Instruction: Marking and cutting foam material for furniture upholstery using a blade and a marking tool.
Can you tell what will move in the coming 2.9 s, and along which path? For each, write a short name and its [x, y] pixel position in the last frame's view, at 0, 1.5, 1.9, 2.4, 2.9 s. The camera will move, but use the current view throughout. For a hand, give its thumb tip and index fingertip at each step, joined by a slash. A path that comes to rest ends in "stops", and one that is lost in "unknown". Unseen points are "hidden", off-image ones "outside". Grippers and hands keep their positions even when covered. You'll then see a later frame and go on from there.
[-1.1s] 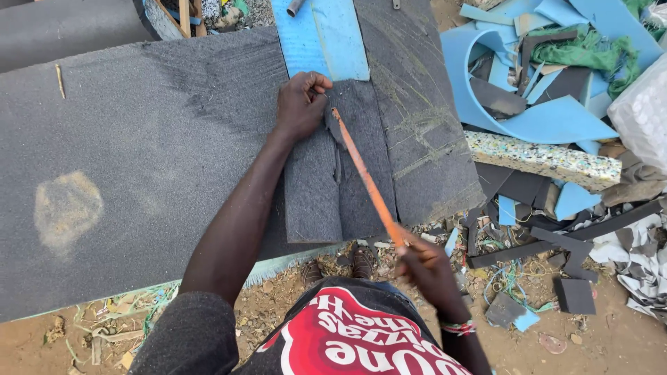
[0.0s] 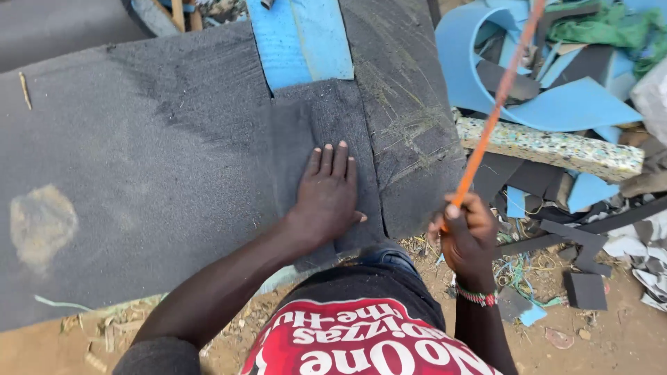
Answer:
long orange blade: [492, 117] [430, 39] [419, 46] [389, 65] [364, 106]
left hand: [363, 222]/[351, 161] [362, 158]/[350, 122] [353, 148]/[353, 116] [438, 178]/[413, 127] [307, 145]/[279, 125]
right hand: [453, 210]/[448, 200] [444, 119]/[434, 125] [437, 127]/[430, 135] [436, 118]/[427, 127] [405, 170]/[392, 145]

